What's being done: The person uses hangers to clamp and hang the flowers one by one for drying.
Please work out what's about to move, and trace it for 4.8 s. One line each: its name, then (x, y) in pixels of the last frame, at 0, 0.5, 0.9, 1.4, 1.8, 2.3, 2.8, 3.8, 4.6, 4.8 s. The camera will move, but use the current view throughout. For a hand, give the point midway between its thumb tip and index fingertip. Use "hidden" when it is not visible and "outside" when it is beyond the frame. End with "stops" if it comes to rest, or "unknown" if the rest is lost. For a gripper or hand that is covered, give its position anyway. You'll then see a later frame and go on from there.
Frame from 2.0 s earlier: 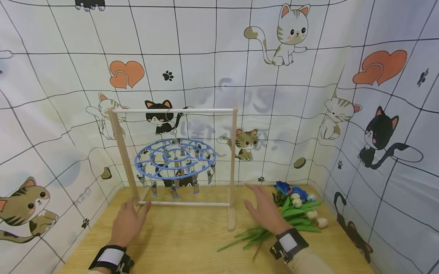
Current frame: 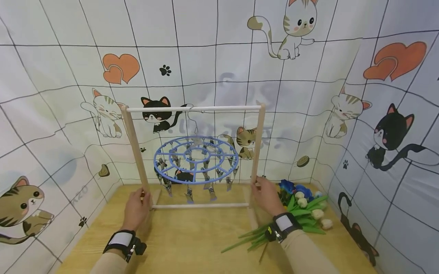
wooden rack with white rails: (198, 162) (202, 163) (206, 165) (211, 167) (213, 169) stops
round blue clip hanger: (196, 159) (201, 161) (205, 164) (210, 166) (213, 169) stops
white tulip with green leaves: hidden hidden hidden hidden hidden hidden hidden (302, 219) (288, 212) (287, 211)
left hand: (150, 192) (153, 195) (155, 197) (157, 200) (158, 202) (159, 203) (161, 207) (177, 225) (193, 228) (198, 225)
right hand: (255, 183) (259, 185) (264, 187) (269, 190) (271, 192) (271, 192) (277, 197) (295, 227) (284, 214) (281, 211)

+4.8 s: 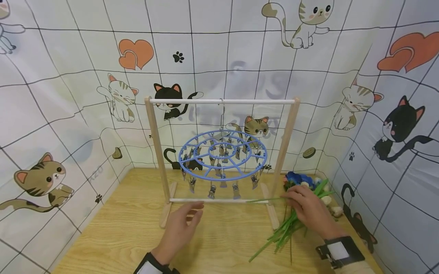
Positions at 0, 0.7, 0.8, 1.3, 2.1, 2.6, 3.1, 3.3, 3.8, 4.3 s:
white tulip with green leaves: (292, 198) (275, 196) (271, 194) (256, 201) (247, 200) (246, 201) (239, 200) (236, 199) stops
left hand: (206, 207) (223, 195) (225, 194) (239, 191) (247, 188) (241, 187) (237, 187) stops
right hand: (286, 198) (275, 197) (271, 197) (254, 202) (244, 204) (242, 205) (235, 203) (233, 203) (229, 204) (227, 202)

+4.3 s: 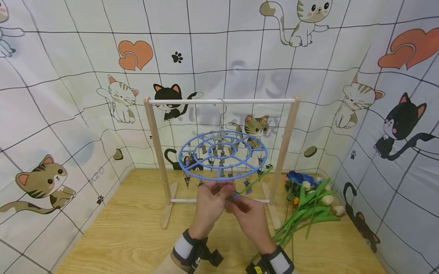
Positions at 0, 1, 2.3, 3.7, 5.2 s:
white tulip with green leaves: (237, 196) (236, 192) (187, 183) stops
white tulip with green leaves: hidden hidden hidden (304, 214) (298, 201)
left hand: (236, 185) (233, 183) (211, 195) (225, 224) (240, 223)
right hand: (228, 202) (231, 202) (261, 213) (293, 227) (287, 208)

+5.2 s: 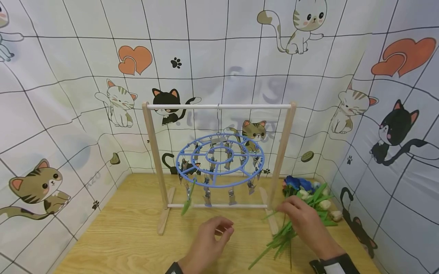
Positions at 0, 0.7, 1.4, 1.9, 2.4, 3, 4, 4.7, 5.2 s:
white tulip with green leaves: (295, 205) (287, 206) (274, 205) (264, 206) (256, 208) (244, 209) (231, 205) stops
left hand: (237, 227) (213, 199) (205, 189) (208, 191) (212, 196) (212, 197) (215, 198) stops
right hand: (285, 212) (280, 207) (274, 203) (269, 204) (264, 202) (254, 203) (241, 202) (239, 201) (237, 200)

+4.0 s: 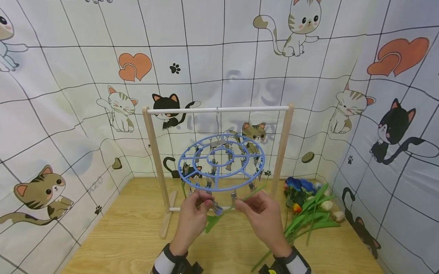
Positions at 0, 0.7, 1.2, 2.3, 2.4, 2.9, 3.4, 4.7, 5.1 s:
white tulip with green leaves: (232, 207) (233, 204) (232, 202) (220, 199) (219, 199) (212, 199) (202, 192) (188, 181) (188, 181)
left hand: (216, 201) (216, 201) (217, 199) (207, 195) (206, 195) (199, 192) (194, 190) (180, 192) (191, 207)
right hand: (241, 203) (239, 202) (238, 202) (239, 207) (240, 209) (248, 214) (257, 218) (292, 229) (310, 233)

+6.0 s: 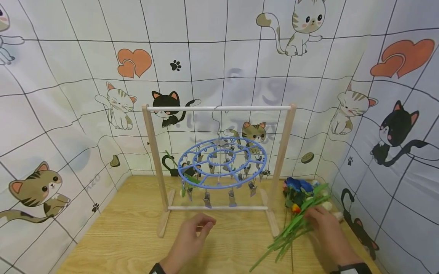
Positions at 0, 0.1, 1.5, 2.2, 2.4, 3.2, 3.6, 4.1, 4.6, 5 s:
pale blue tulip: (307, 209) (306, 206) (299, 203) (285, 203) (277, 204) (261, 204) (255, 203) (248, 204) (239, 203) (235, 203)
left hand: (217, 223) (220, 223) (244, 215) (241, 207) (241, 207) (238, 196) (239, 193) (235, 195) (226, 194) (224, 194)
right hand: (309, 219) (308, 216) (294, 205) (287, 201) (284, 203) (275, 201) (270, 200) (268, 197) (265, 196) (264, 196)

